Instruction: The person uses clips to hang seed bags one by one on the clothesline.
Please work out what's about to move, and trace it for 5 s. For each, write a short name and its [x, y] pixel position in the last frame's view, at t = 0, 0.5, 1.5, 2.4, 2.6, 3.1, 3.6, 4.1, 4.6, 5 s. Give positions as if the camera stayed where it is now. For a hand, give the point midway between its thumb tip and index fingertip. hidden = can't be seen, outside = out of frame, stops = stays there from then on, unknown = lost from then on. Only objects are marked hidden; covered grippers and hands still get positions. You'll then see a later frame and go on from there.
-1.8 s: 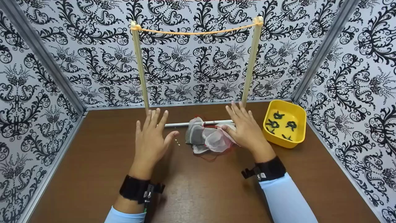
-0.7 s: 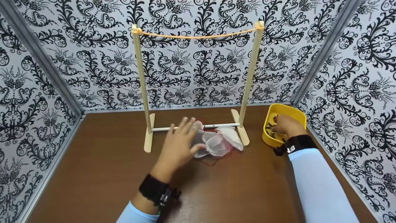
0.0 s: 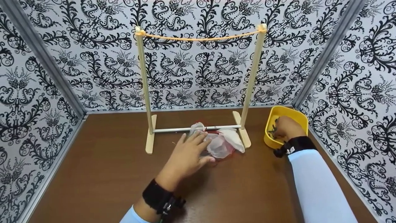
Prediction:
mesh bag of white seeds: [233, 139] [233, 139] [233, 139] [233, 139] [231, 140] [230, 135] [235, 124] [234, 86] [238, 56] [237, 58]
dark green clip: [273, 130] [255, 118] [196, 135] [187, 132] [185, 131] [183, 130] [181, 128] [191, 93] [220, 36] [230, 42]
left hand: [214, 149] [193, 135] [195, 142] [183, 138] [180, 135] [178, 134] [176, 134] [187, 99] [214, 39] [221, 40]
right hand: [278, 135] [253, 118] [200, 135] [244, 151] [243, 153] [238, 148] [244, 117] [247, 77] [251, 41] [247, 41]

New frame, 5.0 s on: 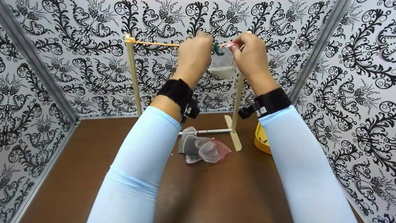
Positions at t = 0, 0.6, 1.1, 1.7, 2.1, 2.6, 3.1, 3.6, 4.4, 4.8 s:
mesh bag of white seeds: [223, 64] [222, 73] [217, 78] stops
dark green clip: [217, 48] [216, 57] [217, 61] stops
dark green clip: [269, 125] [269, 125] [269, 125] [269, 125] hidden hidden hidden hidden [187, 131] [187, 134]
left hand: [208, 47] [212, 60] [187, 105] [164, 128] [176, 131] [201, 145] [200, 146] [179, 138] [189, 137] [187, 139]
right hand: [233, 48] [232, 58] [232, 70] [263, 101] [268, 130] [268, 137] [268, 139] unknown

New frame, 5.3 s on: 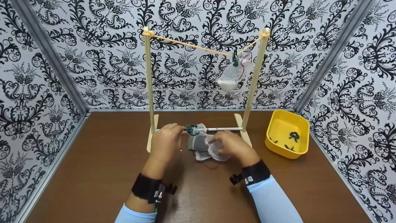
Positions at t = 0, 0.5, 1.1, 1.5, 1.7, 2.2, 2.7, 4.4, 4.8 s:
mesh bag of red seeds: [217, 151] [217, 142] [218, 85] [216, 78] [217, 76] [218, 74] [221, 79] [210, 83] [210, 83]
dark green clip: [192, 130] [187, 125] [201, 62] [211, 52] [210, 48] [212, 55] [214, 58] stops
dark green clip: [289, 147] [289, 147] [289, 147] [289, 147] [289, 147] [289, 147] [289, 147] [288, 143] [244, 126]
left hand: [186, 132] [182, 126] [194, 64] [202, 48] [202, 45] [204, 48] [211, 59] [219, 151] [211, 140]
right hand: [215, 150] [220, 135] [224, 78] [222, 71] [223, 70] [223, 67] [221, 70] [286, 137] [246, 123]

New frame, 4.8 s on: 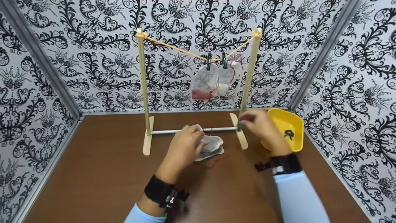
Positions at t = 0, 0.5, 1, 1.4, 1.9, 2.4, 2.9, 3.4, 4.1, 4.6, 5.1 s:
mesh bag of dark gray seeds: [212, 144] [212, 144] [212, 144] [212, 144] [205, 143] [205, 136] [201, 108] [191, 86] [192, 80] [194, 83] [186, 84]
dark green clip: [239, 126] [195, 133] [194, 130] [196, 129] [189, 130] [188, 126] [180, 113] [182, 56] [187, 54] [187, 56] [188, 61]
left hand: [208, 141] [199, 135] [196, 133] [198, 132] [190, 132] [187, 131] [179, 114] [180, 53] [187, 49] [188, 52] [185, 79]
right hand: [241, 123] [201, 135] [200, 138] [200, 138] [220, 143] [217, 130] [207, 100] [197, 65] [198, 56] [195, 58] [213, 64]

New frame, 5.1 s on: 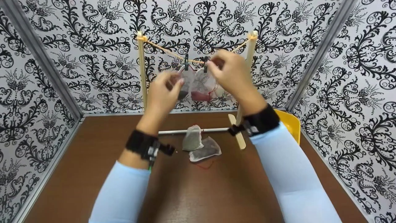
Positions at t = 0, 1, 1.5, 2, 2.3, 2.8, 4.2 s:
mesh bag of dark brown seeds: [205, 150] [205, 150] [205, 150] [205, 150] [205, 150] [205, 150] [195, 147]
dark green clip: hidden hidden hidden [263, 113] [219, 122] [190, 133] [180, 130]
left hand: [184, 80] [231, 157] [230, 163] [211, 145] [193, 134] [188, 136] [174, 130]
right hand: [211, 66] [270, 141] [272, 142] [260, 115] [219, 125] [191, 135] [199, 155]

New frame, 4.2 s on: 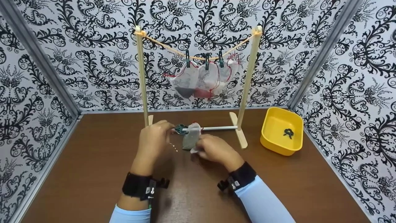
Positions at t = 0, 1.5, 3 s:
mesh bag of dark brown seeds: [197, 151] [248, 86] [238, 77]
dark green clip: [181, 129] [208, 65] [231, 56]
left hand: [174, 129] [199, 66] [227, 61]
right hand: [200, 154] [252, 75] [242, 65]

